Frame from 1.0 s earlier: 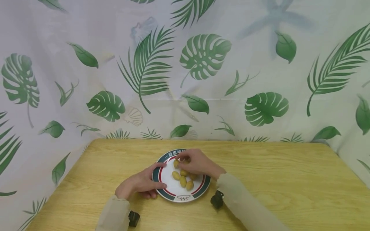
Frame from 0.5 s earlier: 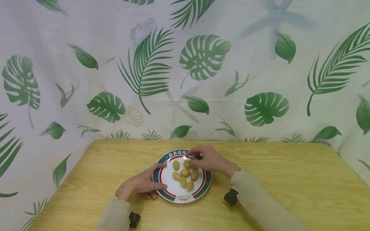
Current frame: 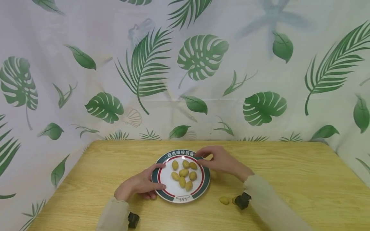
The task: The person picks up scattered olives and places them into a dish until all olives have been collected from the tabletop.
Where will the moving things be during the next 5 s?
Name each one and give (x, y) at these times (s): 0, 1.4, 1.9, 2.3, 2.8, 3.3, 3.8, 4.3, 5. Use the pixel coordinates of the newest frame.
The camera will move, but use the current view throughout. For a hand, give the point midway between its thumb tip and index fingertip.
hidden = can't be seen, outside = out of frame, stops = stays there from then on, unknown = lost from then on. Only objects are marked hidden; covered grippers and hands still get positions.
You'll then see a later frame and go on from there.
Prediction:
yellow-green olive: (235, 201) (235, 201) (235, 201) (235, 201) (235, 201) (237, 203) (237, 203) (237, 203) (235, 191)
right hand: (201, 156) (227, 167) (233, 173) (239, 178) (240, 188) (238, 195) (237, 195) (238, 196) (235, 184)

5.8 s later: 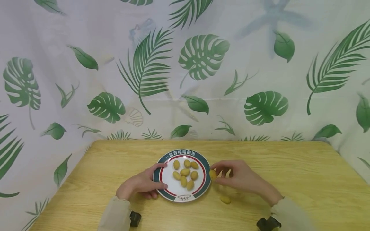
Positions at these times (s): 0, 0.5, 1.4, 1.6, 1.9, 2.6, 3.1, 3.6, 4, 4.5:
yellow-green olive: (213, 175) (201, 175) (183, 180) (181, 182) (178, 184) stops
right hand: (216, 170) (205, 171) (188, 177) (185, 178) (184, 179) (193, 174) (208, 172) (219, 177) (227, 186) (229, 192)

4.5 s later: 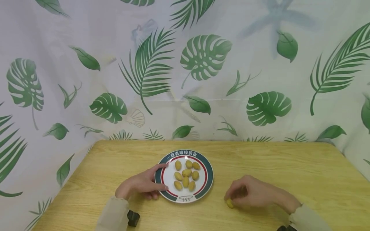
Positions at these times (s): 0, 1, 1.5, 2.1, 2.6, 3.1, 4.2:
yellow-green olive: (230, 203) (229, 198) (228, 192) (221, 177) (211, 167) (198, 165) (176, 169)
right hand: (231, 193) (231, 192) (229, 188) (224, 172) (214, 163) (203, 162) (182, 166)

